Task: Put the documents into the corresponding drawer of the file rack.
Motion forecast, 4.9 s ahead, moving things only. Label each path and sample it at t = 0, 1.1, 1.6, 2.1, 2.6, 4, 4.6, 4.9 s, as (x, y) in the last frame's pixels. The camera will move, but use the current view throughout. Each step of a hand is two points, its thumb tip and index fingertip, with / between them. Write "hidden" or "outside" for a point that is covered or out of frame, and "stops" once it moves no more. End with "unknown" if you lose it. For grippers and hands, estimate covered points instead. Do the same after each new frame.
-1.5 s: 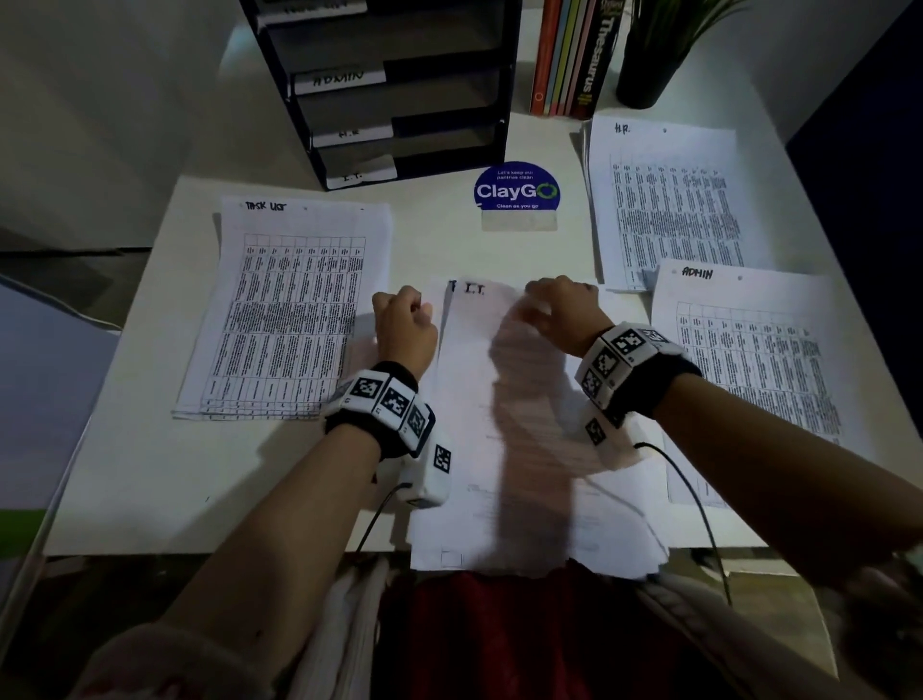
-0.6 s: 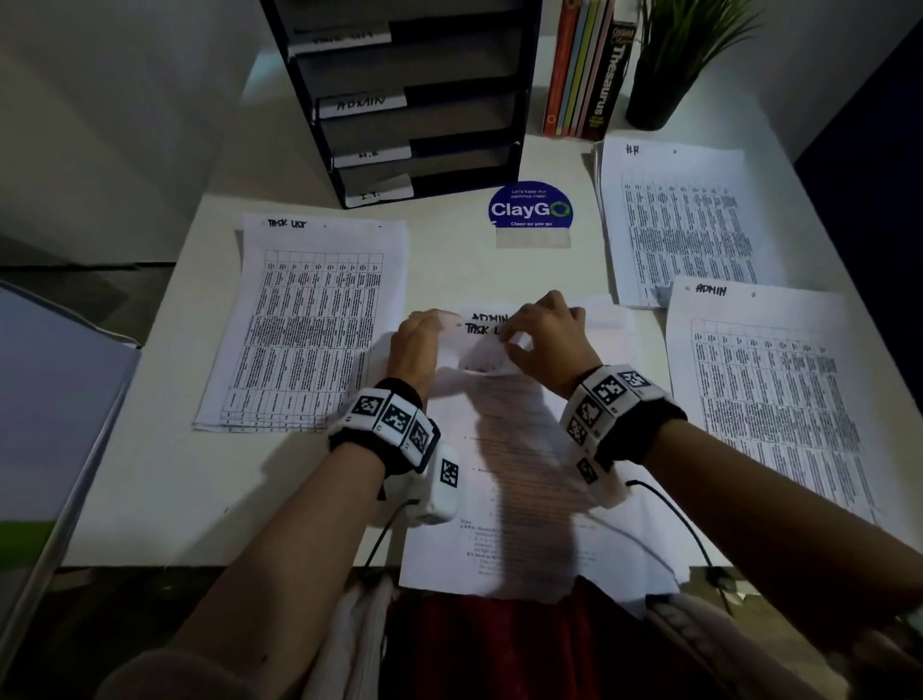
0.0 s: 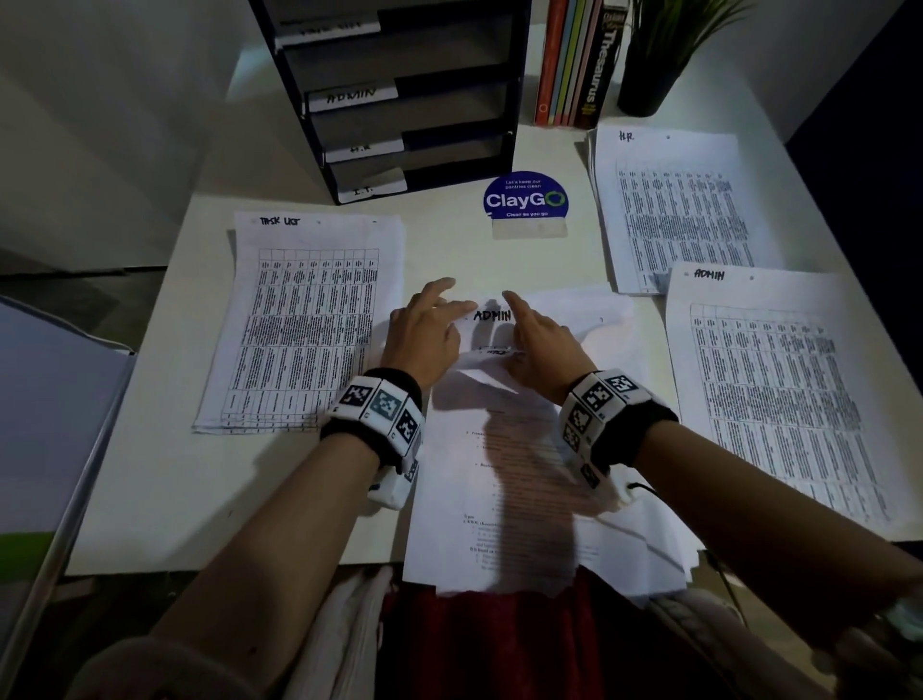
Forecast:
I.T. text sheet: (516, 469) (521, 472) (517, 474) (523, 477) (520, 477) (534, 433) stops
ADMIN table sheet: (495, 320) (496, 334) hidden hidden hidden (529, 93) (802, 269) (757, 370)
left hand: (445, 324)/(470, 300) (457, 324)/(471, 312) (459, 317)/(471, 322) (471, 335)/(485, 305) (486, 320)/(481, 290) outside (678, 322)/(673, 299) (685, 378)/(678, 367)
right hand: (506, 354)/(505, 289) (515, 351)/(517, 349) (517, 377)/(516, 372) (532, 398)/(521, 387) (515, 355)/(517, 361) (609, 201)/(688, 152) outside (892, 388)/(892, 378)

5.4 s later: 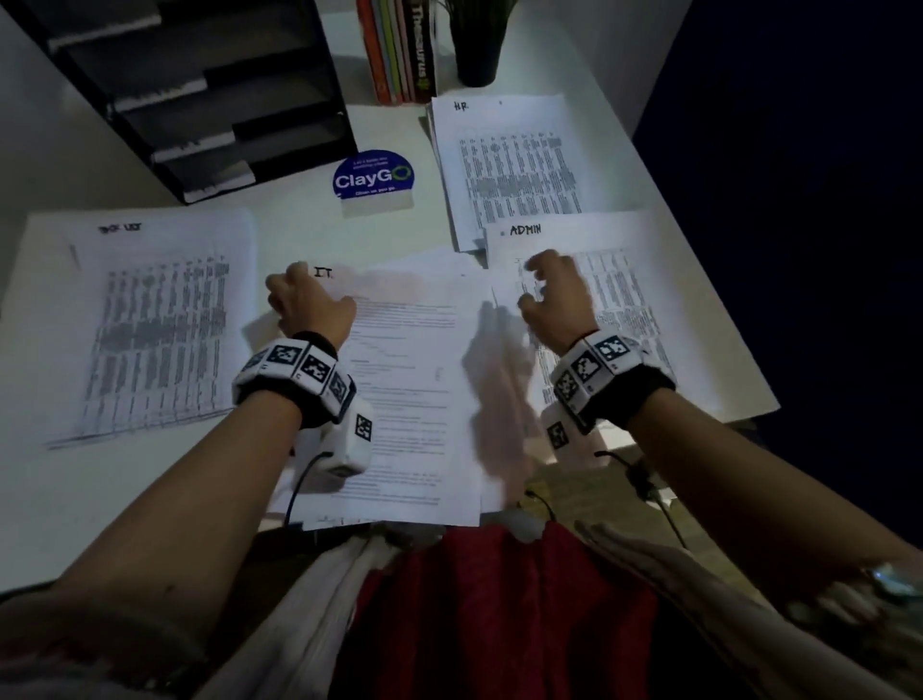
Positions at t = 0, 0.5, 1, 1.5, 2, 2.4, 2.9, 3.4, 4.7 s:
I.T. text sheet: (397, 393) (378, 394) (350, 358) (100, 414) (110, 457) (117, 413) stops
TASK LIST sheets: hidden hidden (399, 375) (399, 375) (399, 375) (394, 397) (412, 390) (404, 392) (404, 406)
left hand: (343, 298)/(307, 271) (338, 337)/(331, 277) (324, 296)/(320, 307) (57, 355)/(30, 330) (135, 386)/(109, 377) (294, 309)/(300, 302) (324, 321)/(341, 315) (324, 309)/(332, 304) (303, 301)/(301, 281)
right hand: (523, 299)/(525, 269) (446, 353)/(447, 318) (435, 333)/(489, 282) (267, 363)/(274, 334) (250, 395)/(253, 359) (399, 337)/(404, 300) (413, 342)/(392, 286) (413, 342)/(390, 261) (416, 334)/(399, 290)

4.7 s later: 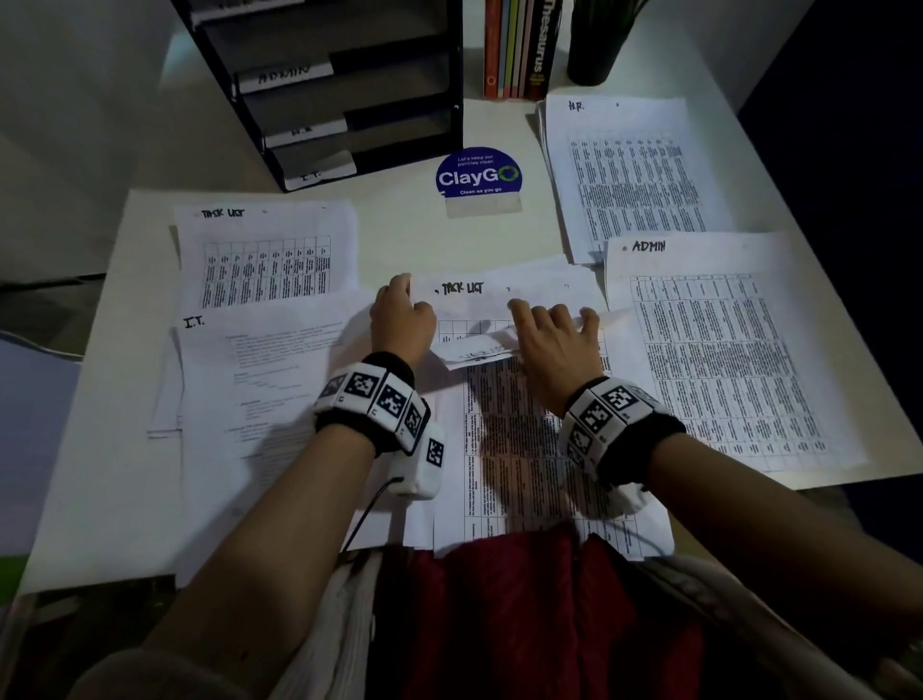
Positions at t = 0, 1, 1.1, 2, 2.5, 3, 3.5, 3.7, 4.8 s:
I.T. text sheet: (271, 419) (271, 419) (271, 419) (271, 419) (271, 419) (277, 426) (221, 422) (221, 415) (260, 403)
TASK LIST sheets: (526, 433) (527, 444) (525, 442) (503, 347) (410, 182) (302, 55) (269, 201) (249, 241) (266, 254)
left hand: (415, 306)/(409, 284) (421, 292)/(442, 308) (418, 293)/(433, 294) (444, 279)/(417, 275) (315, 208)/(311, 221) (282, 371)/(246, 296) (213, 326)/(197, 332) (201, 316)/(182, 330) (431, 326)/(401, 287)
right hand: (531, 352)/(516, 303) (536, 364)/(507, 311) (540, 388)/(512, 332) (569, 280)/(576, 272) (549, 238)/(529, 233) (417, 122)/(400, 89) (359, 273)/(344, 264) (330, 337)/(333, 337) (516, 377)/(515, 310)

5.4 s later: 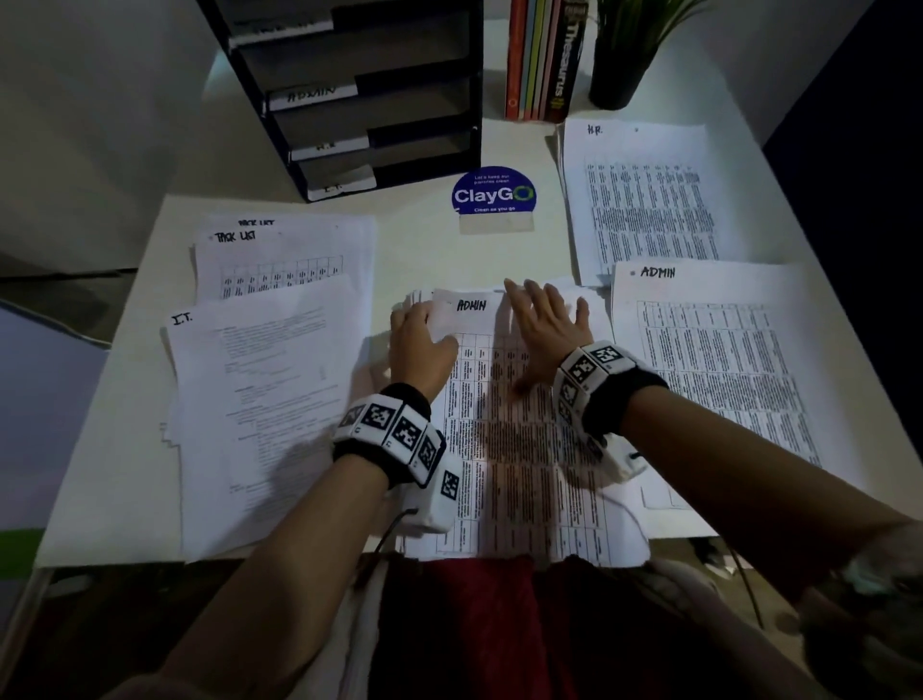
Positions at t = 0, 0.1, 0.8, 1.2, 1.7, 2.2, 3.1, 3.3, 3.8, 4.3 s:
ADMIN table sheets: (522, 421) (519, 423) (511, 431) (519, 430) (512, 464) (518, 424) (731, 313) (710, 371) (734, 370) (734, 370)
I.T. text sheets: hidden hidden hidden (504, 424) (504, 424) (504, 424) (504, 424) (504, 424) (524, 425) (516, 420)
left hand: (447, 336)/(433, 304) (452, 340)/(431, 285) (432, 315)/(435, 319) (418, 293)/(444, 323) (424, 307)/(427, 282) (468, 266)/(470, 277) (627, 343)/(621, 318) (629, 393)/(630, 355) (514, 312)/(515, 292) (432, 323)/(425, 278)
right hand: (508, 401)/(510, 280) (509, 401)/(508, 283) (506, 398)/(511, 320) (510, 303)/(512, 283) (487, 408)/(486, 363) (530, 313)/(515, 315) (854, 359)/(838, 355) (828, 401)/(824, 406) (636, 330)/(644, 295) (513, 384)/(525, 292)

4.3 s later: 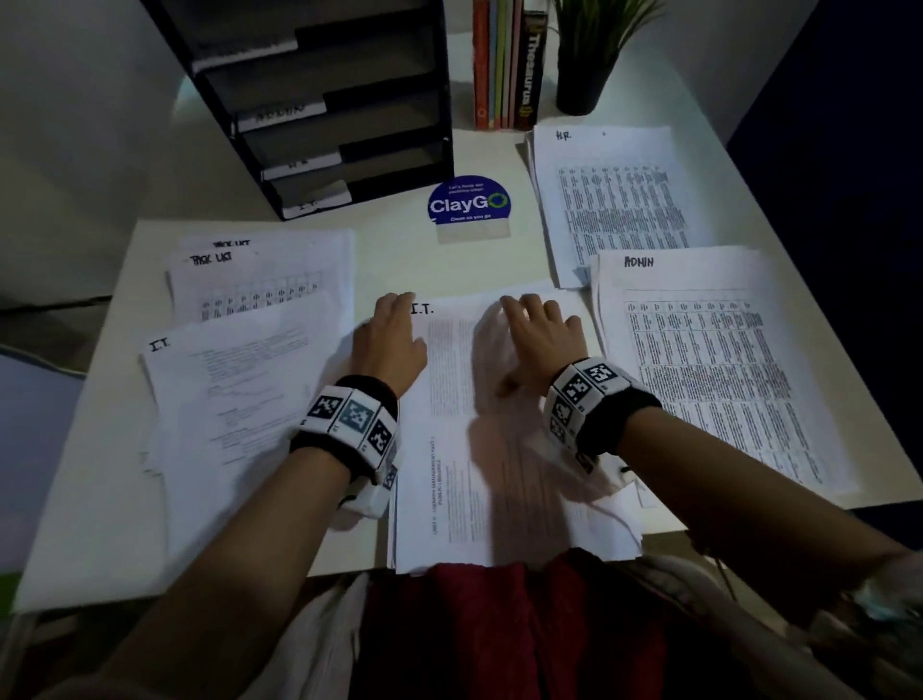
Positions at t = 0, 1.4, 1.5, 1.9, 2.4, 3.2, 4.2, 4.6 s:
I.T. text sheets: (505, 426) (496, 443) (497, 444) (498, 444) (497, 446) (499, 442) (505, 430) (503, 420)
left hand: (414, 334)/(405, 290) (409, 313)/(422, 337) (405, 311)/(420, 330) (416, 313)/(430, 326) (437, 330)/(444, 334) (421, 330)/(417, 353) (423, 305)/(440, 313) (455, 339)/(443, 321)
right hand: (499, 389)/(506, 298) (498, 399)/(474, 291) (498, 397)/(474, 295) (494, 393)/(480, 297) (446, 297)/(470, 330) (472, 315)/(483, 331) (449, 332)/(470, 322) (487, 291)/(474, 279)

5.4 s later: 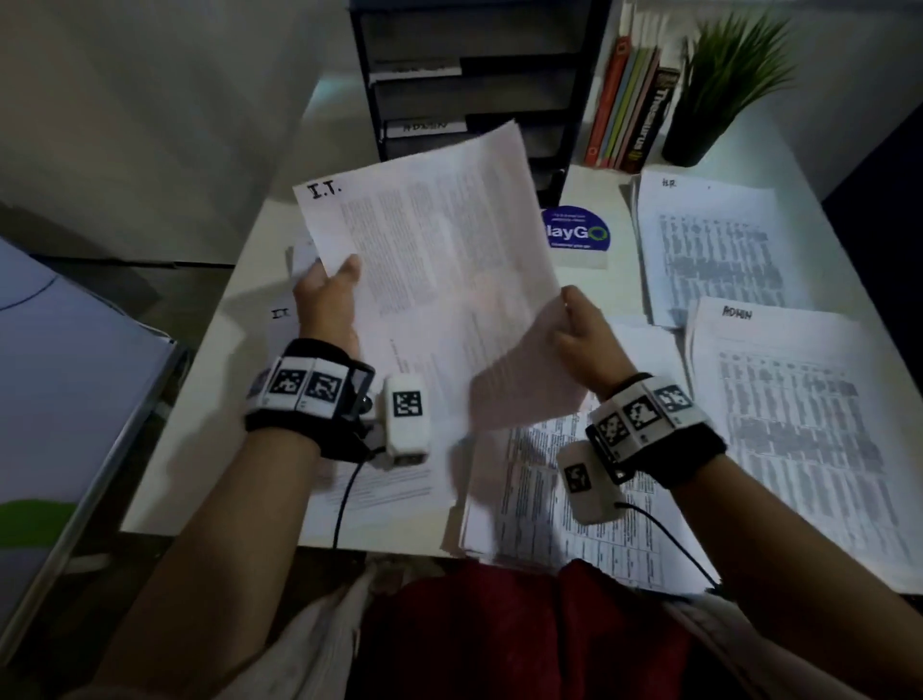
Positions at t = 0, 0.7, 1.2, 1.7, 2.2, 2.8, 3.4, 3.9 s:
I.T. text sheets: (440, 289) (365, 406) (372, 411) (355, 406) stops
H.R. table sheets: (577, 469) (577, 469) (577, 469) (579, 446) (619, 456) (614, 476) (600, 501) (607, 516)
left hand: (360, 262)/(361, 246) (284, 353)/(277, 339) (340, 338)/(334, 310) (510, 391)/(488, 377) (512, 353)/(501, 310) (551, 341)/(552, 350) (518, 345)/(498, 337) (504, 349)/(511, 332)
right hand: (553, 338)/(546, 315) (444, 426)/(449, 401) (528, 388)/(533, 373) (626, 408)/(660, 386) (607, 405)/(601, 369) (589, 365)/(591, 313) (560, 396)/(603, 397) (553, 398)/(548, 347)

